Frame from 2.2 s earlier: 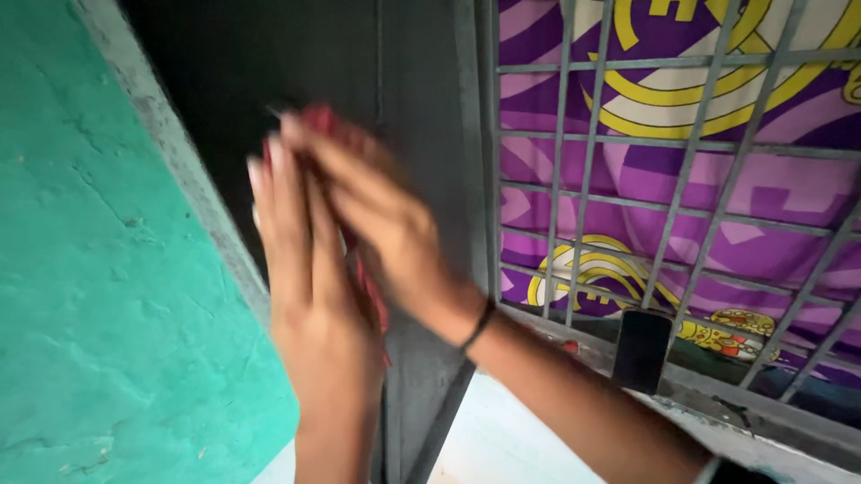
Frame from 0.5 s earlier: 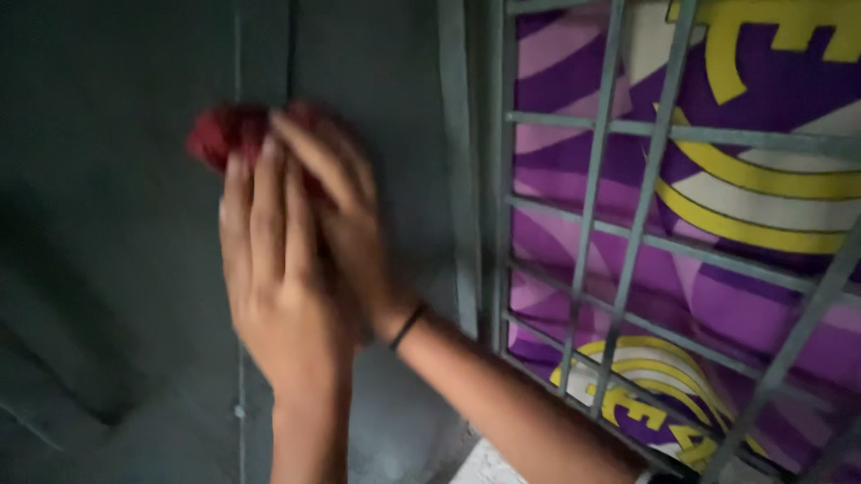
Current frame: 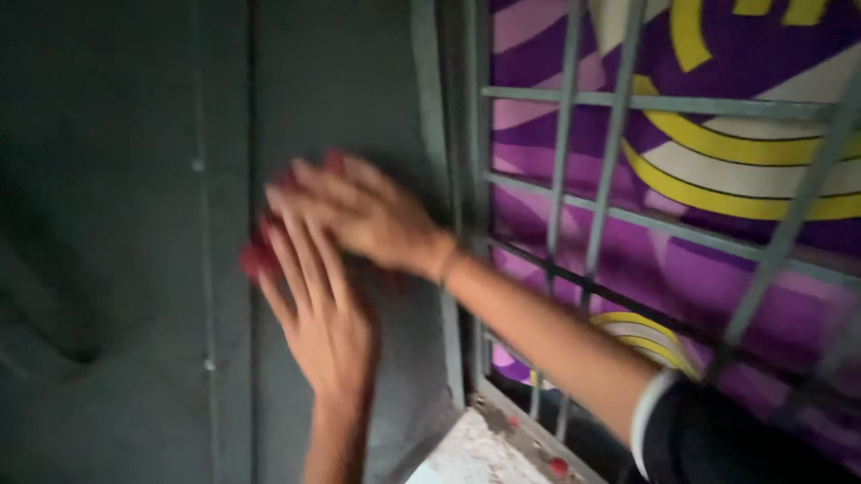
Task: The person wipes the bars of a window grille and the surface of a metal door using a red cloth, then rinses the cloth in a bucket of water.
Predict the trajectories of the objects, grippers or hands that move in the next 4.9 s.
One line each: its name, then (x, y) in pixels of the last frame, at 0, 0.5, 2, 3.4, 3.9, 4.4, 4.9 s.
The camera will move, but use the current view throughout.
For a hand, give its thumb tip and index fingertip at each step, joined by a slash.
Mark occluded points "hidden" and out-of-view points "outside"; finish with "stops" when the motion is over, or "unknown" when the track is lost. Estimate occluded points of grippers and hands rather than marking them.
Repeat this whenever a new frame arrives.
red cloth: (296, 222) (397, 97) outside outside hidden hidden hidden
left hand: (342, 279)/(312, 223) (355, 44)/(364, 33) outside unknown
right hand: (320, 222)/(286, 205) (381, 64)/(390, 36) outside unknown

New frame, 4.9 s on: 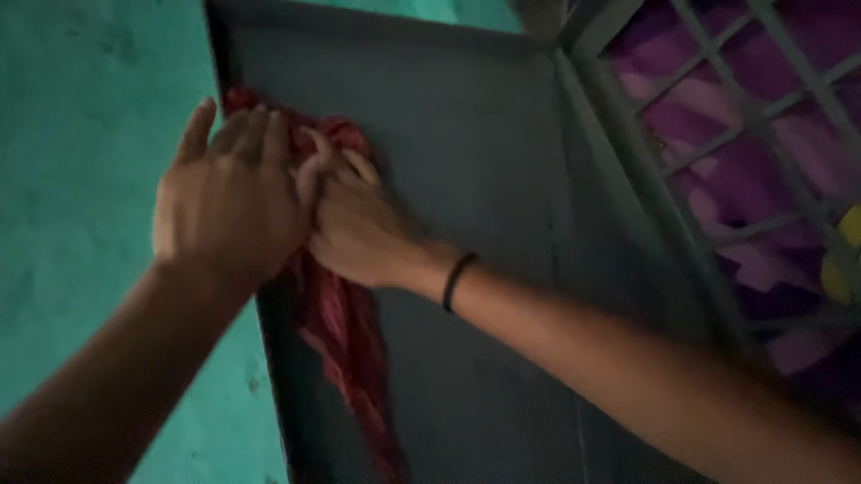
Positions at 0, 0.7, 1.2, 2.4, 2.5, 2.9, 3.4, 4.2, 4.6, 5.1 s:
red cloth: (320, 229) (386, 358) (361, 170) (547, 76) (551, 75) (563, 98) (654, 259) (562, 97) (544, 122) (633, 300)
left hand: (315, 163)/(273, 110) (430, 369)/(330, 326) (353, 145)/(289, 76) (579, 87)/(540, 41) (573, 82)/(540, 35) (579, 123)/(552, 73) (691, 322)/(658, 257) (563, 54)/outside (532, 93)/(517, 42) (644, 327)/(638, 267)
right hand: (292, 216)/(273, 178) (398, 381)/(365, 369) (350, 131)/(313, 122) (570, 84)/(536, 63) (569, 87)/(543, 57) (582, 115)/(557, 92) (681, 321)/(654, 295) (559, 54)/(547, 16) (558, 99)/(535, 66) (655, 323)/(628, 287)

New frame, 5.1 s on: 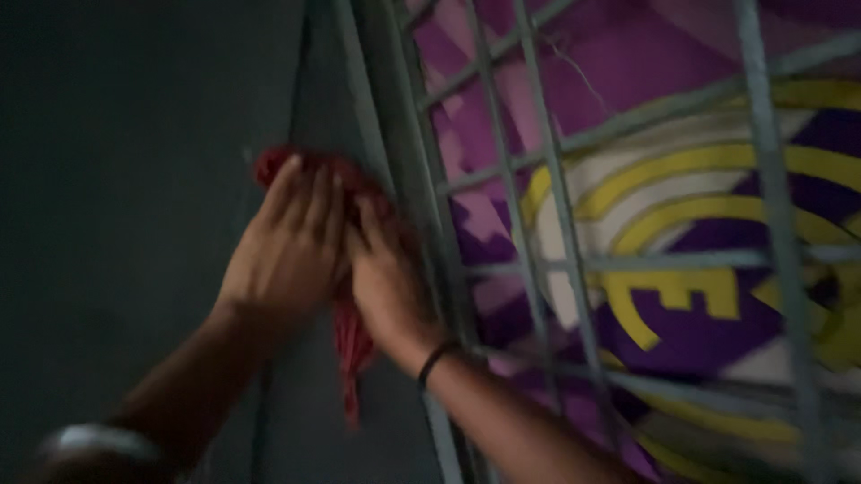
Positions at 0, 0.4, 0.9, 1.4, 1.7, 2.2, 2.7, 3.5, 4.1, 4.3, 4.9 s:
red cloth: (339, 229) (367, 296) (319, 33) outside outside outside outside outside outside outside outside
left hand: (336, 257)/(340, 193) (357, 303)/(361, 229) outside outside outside outside outside outside outside outside outside
right hand: (362, 253)/(348, 215) (358, 325)/(351, 276) outside outside outside outside outside outside outside outside (19, 34)/outside

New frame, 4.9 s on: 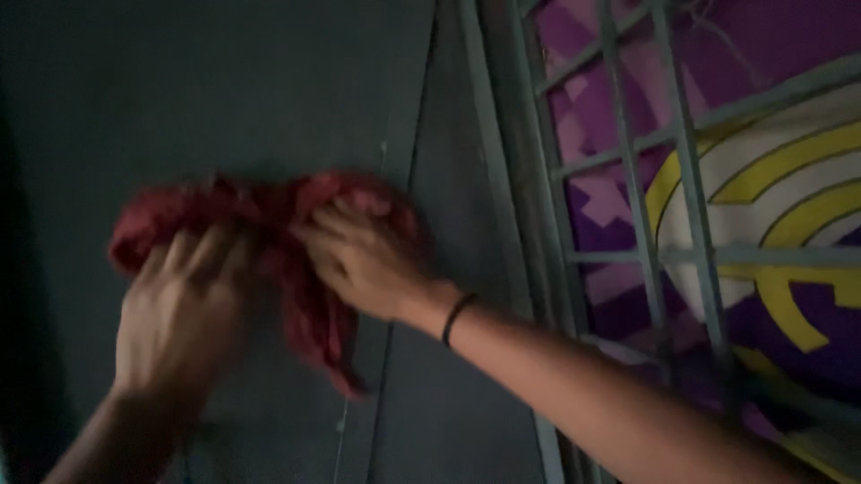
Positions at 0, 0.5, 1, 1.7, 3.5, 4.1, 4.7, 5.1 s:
red cloth: (276, 235) (325, 362) (391, 366) outside outside outside outside outside
left hand: (239, 294)/(244, 255) (287, 390)/(292, 357) (353, 371)/(356, 315) outside/(482, 442) unknown
right hand: (315, 255)/(288, 222) (361, 354)/(355, 343) (409, 335)/(383, 323) outside/(501, 446) outside outside outside outside

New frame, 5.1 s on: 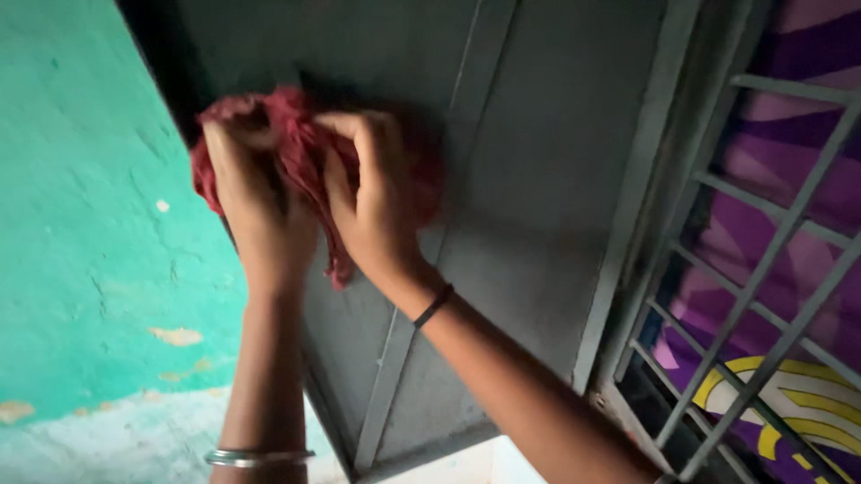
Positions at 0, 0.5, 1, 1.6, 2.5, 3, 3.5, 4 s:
red cloth: (296, 155) (298, 270) (287, 255) (342, 388) (388, 366) (390, 399) (507, 200) (450, 389)
left hand: (295, 151)/(265, 127) (286, 270)/(271, 249) (296, 280)/(287, 254) (335, 411)/(332, 387) (374, 392)/(376, 377) (385, 424)/(387, 408) (476, 232)/(483, 203) (427, 410)/(427, 402)
right hand: (330, 153)/(324, 128) (335, 277)/(322, 249) (316, 297)/(304, 270) (360, 427)/(351, 401) (415, 367)/(411, 360) (412, 419)/(417, 393) (500, 208)/(500, 184) (465, 414)/(444, 390)

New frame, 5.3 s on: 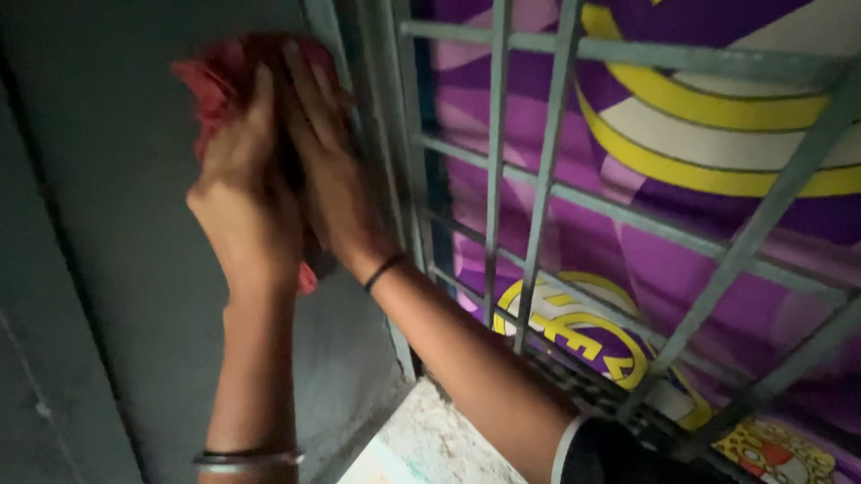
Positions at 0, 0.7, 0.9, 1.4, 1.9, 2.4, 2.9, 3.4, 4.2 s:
red cloth: (256, 101) (330, 401) (294, 476) outside outside (384, 369) (372, 424) outside outside
left hand: (267, 147)/(262, 81) (327, 451)/(340, 414) outside outside outside (390, 404)/(389, 378) (361, 462)/(367, 445) outside outside
right hand: (294, 140)/(283, 78) (315, 433)/(356, 377) outside/(322, 436) outside outside (403, 392)/(405, 385) (390, 440)/(396, 414) outside/(335, 483) outside

